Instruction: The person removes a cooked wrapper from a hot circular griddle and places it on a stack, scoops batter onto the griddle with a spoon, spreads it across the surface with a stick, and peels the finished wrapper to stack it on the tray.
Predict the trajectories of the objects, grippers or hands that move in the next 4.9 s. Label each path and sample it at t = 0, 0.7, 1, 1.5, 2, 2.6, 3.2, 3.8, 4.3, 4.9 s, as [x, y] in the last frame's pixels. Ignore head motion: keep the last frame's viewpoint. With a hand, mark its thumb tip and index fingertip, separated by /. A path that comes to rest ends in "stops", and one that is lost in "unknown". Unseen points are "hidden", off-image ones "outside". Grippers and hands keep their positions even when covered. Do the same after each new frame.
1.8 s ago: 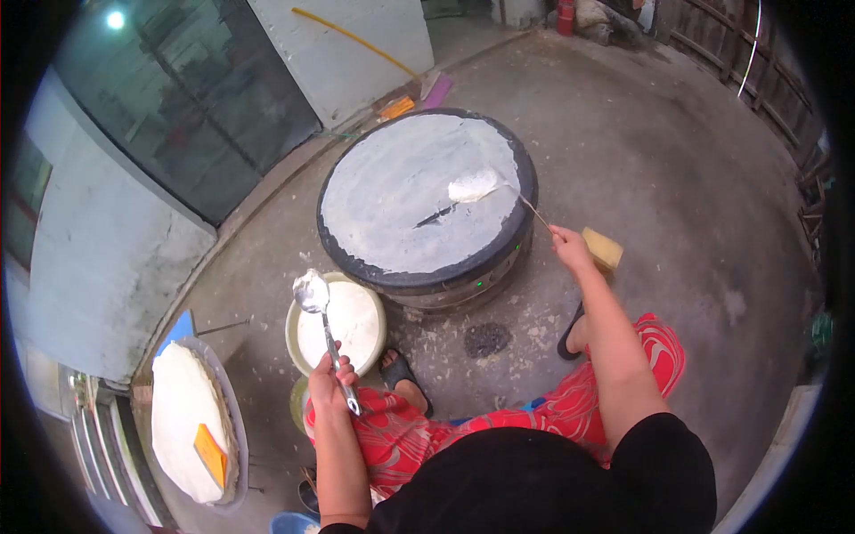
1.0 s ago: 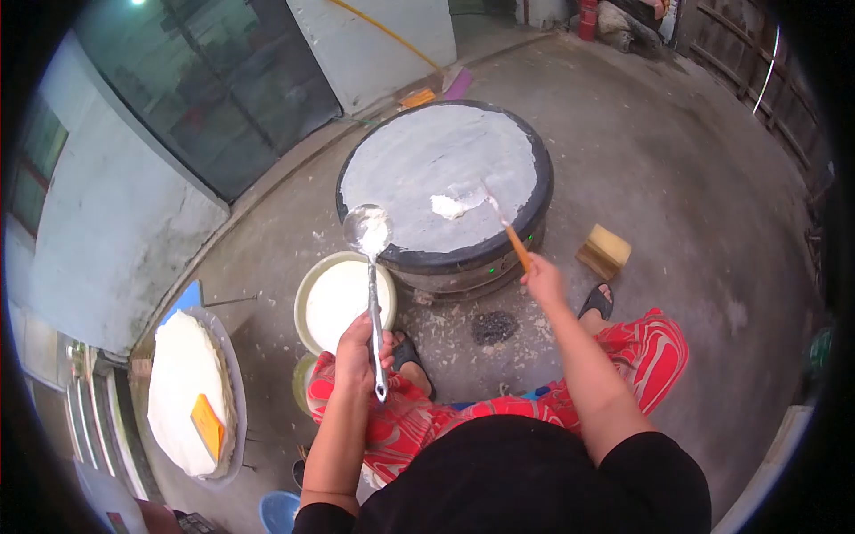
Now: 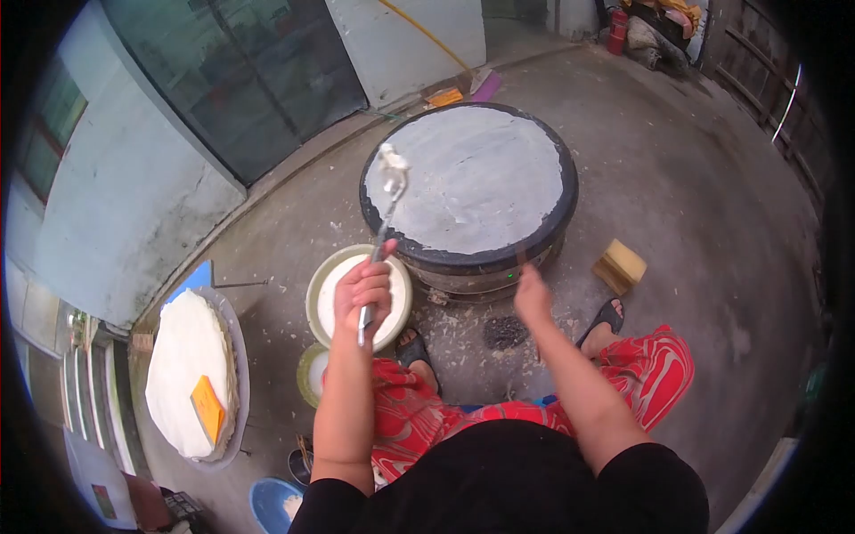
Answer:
metal ladle: [381, 238] [348, 332] stops
wooden spreading stick: [522, 260] [478, 288] [512, 236] [530, 198] [522, 184] [505, 219] [525, 234] [504, 288] [493, 218] [498, 206]
left hand: [368, 260]/[395, 243] [343, 351]/[353, 350] [306, 307]/[310, 303] [410, 240]/[418, 237] [423, 234]/[434, 232] [428, 234]/[439, 234] [428, 241]/[439, 240] [424, 244]/[434, 244] stops
right hand: [523, 277]/[523, 269] [492, 324]/[492, 277] [521, 289]/[528, 249] [544, 225]/[539, 214] [534, 213]/[533, 201] [529, 243]/[521, 235] [549, 297]/[551, 275] [540, 327]/[535, 308] [519, 261]/[516, 245] [533, 251]/[529, 238]

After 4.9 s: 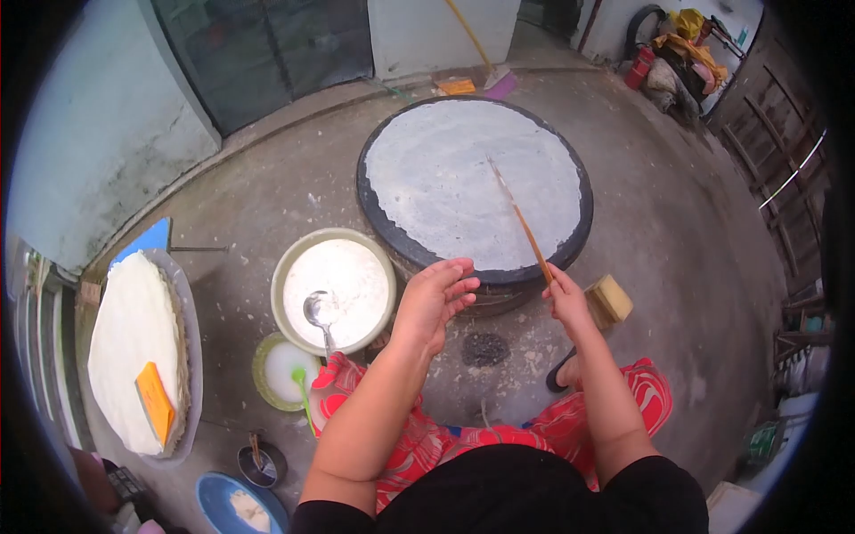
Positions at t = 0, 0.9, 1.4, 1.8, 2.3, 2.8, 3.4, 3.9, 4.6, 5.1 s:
wooden spreading stick: [524, 226] [519, 227] [501, 211] [544, 227] [550, 263] [520, 265] [438, 234] [367, 297] stops
orange scraper: [155, 402] [155, 402] [155, 402] [155, 402] [155, 402] [155, 402] [155, 402] [155, 402] [151, 405] [131, 373]
left hand: [457, 268]/[466, 263] [461, 268]/[469, 264] [459, 267]/[468, 263] [459, 268]/[468, 263] [462, 271]/[472, 266] [469, 277]/[479, 272] [465, 285]/[478, 277] [451, 275]/[464, 269] [172, 391]/[147, 396] [124, 393]/[121, 395]
right hand: [552, 281]/[547, 265] [545, 273]/[536, 260] [512, 249]/[512, 235] [553, 273]/[545, 260] [571, 326]/[569, 309] [526, 339]/[529, 314] [495, 305]/[487, 291] [398, 336]/[399, 323] [501, 392]/[499, 386] [462, 376]/[457, 367]

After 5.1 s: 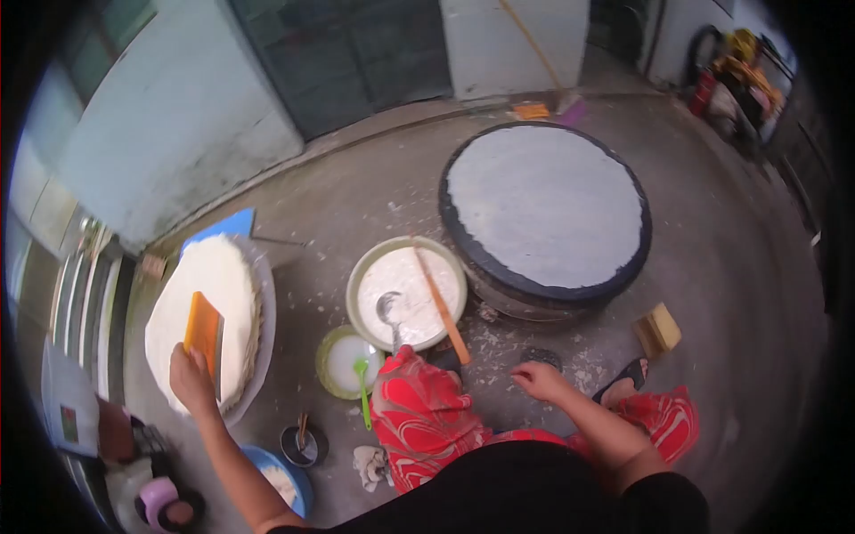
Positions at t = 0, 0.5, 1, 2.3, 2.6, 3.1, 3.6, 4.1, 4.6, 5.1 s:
orange scraper: [203, 336] [515, 306] [660, 215] [477, 121] [442, 218] [537, 264] [636, 275] [549, 311] [519, 282] [554, 317]
thin round white wrapper: [545, 204] [545, 204] [545, 204] [529, 199] [533, 184] [557, 185] [560, 206] stops
left hand: [193, 352]/[189, 353] [473, 353]/[477, 312] [445, 348]/[425, 323] [444, 278]/[435, 266] [440, 298]/[431, 284] [426, 361]/[422, 341] [423, 373]/[419, 355] [438, 371]/[436, 350] [446, 360]/[443, 340] [506, 260]/[524, 246]
right hand: [515, 380]/[513, 372] [537, 330]/[535, 300] [662, 216]/[680, 203] [493, 117]/[479, 104] [438, 201]/[431, 205] [560, 268]/[562, 256] [639, 280]/[653, 277] [567, 311]/[576, 297] [540, 291]/[548, 273] [576, 342]/[578, 324]

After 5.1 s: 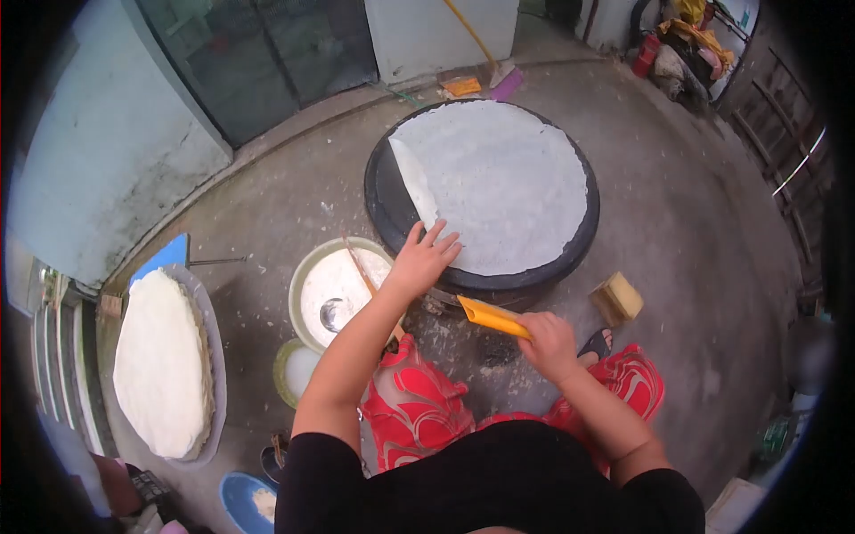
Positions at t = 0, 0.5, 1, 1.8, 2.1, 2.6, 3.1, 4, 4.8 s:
orange scraper: [496, 318] [496, 303] [467, 286] [520, 316] [513, 315] [511, 328] [510, 345] [516, 359] [519, 360]
thin round white wrapper: [490, 187] [482, 186] [484, 183] [490, 180] [489, 184] [504, 168] [467, 221] [520, 187] [480, 209]
left hand: [438, 258]/[456, 241] [424, 245]/[434, 237] [443, 222]/[441, 223] [435, 236]/[434, 228] [404, 205]/[379, 204] [424, 193]/[424, 190] [349, 228]/[348, 234] [520, 278]/[520, 256] [388, 261]/[378, 261]
right hand: [524, 340]/[523, 322] [516, 328]/[511, 312] [481, 309]/[473, 292] [548, 339]/[545, 314] [538, 336]/[535, 314] [538, 349]/[534, 328] [538, 361]/[531, 342] [542, 372]/[534, 355] [543, 374]/[537, 357]

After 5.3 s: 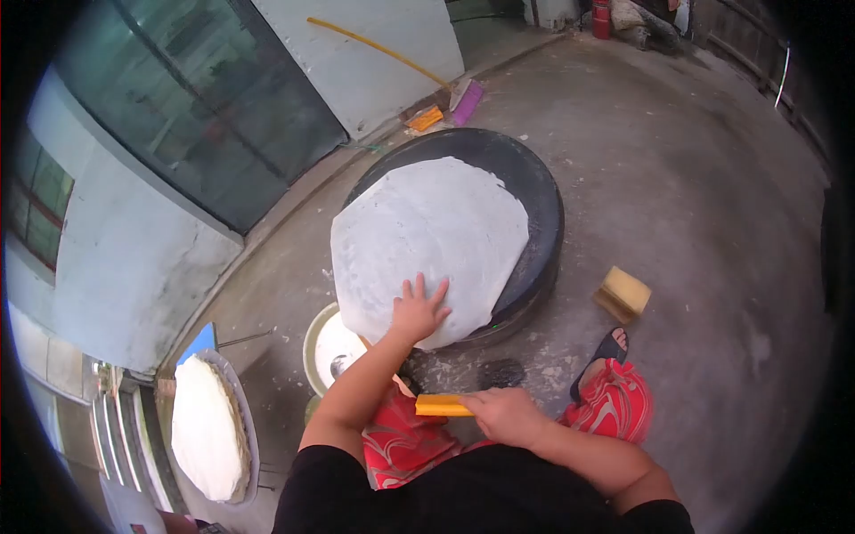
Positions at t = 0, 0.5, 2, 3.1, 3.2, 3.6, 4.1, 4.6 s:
orange scraper: [446, 405] [447, 404] [440, 407] [486, 394] [499, 403] [517, 388] [434, 370] [201, 431]
thin round white wrapper: [427, 251] [454, 245] [451, 239] [442, 242] [439, 245] [382, 303] [297, 332] [142, 414]
left hand: [448, 310]/[442, 281] [468, 300]/[458, 264] [364, 304]/[346, 283] [429, 320]/[436, 310] [422, 319]/[429, 309] [359, 334]/[363, 326] [238, 316]/[241, 308] [148, 470]/[134, 457]
right hand: [480, 414]/[467, 401] [478, 412]/[466, 400] [472, 414]/[459, 400] [519, 380]/[513, 367] [522, 378]/[517, 365] [533, 342]/[567, 299] [422, 309]/[422, 299] [172, 390]/[161, 388]

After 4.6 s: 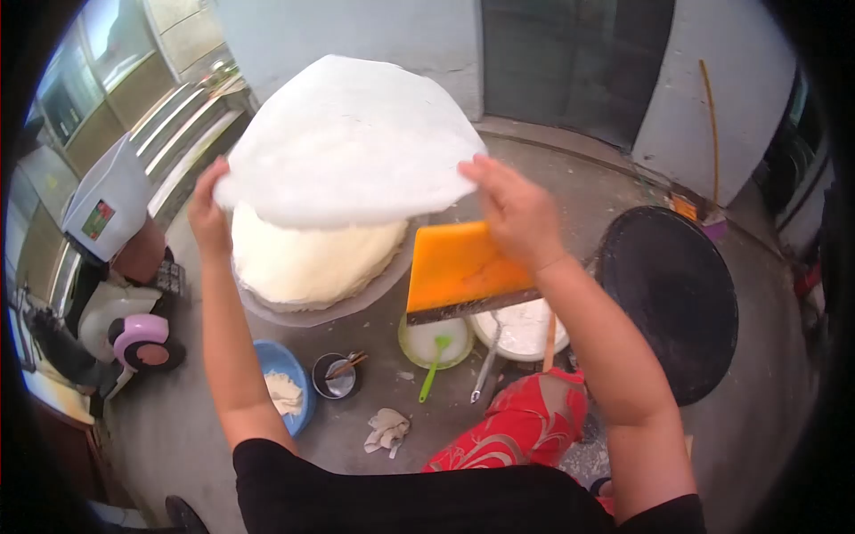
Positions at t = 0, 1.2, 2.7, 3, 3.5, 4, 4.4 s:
orange scraper: [468, 271] [636, 352] [636, 346] [624, 316] [598, 314] [631, 350] [644, 371]
thin round white wrapper: [347, 144] [320, 217] stops
left hand: [223, 198]/[226, 166] [240, 263]/[238, 262] [310, 284]/[303, 284] [306, 268]/[337, 265] [174, 483]/[393, 463] [410, 272]/[417, 274] [404, 282]/[398, 275]
right hand: [489, 190]/[475, 168] [665, 305]/[668, 289] [653, 317]/[641, 319] [646, 308]/[626, 315] [615, 300]/[594, 315] [646, 340]/[624, 351] [657, 358]/[637, 370]

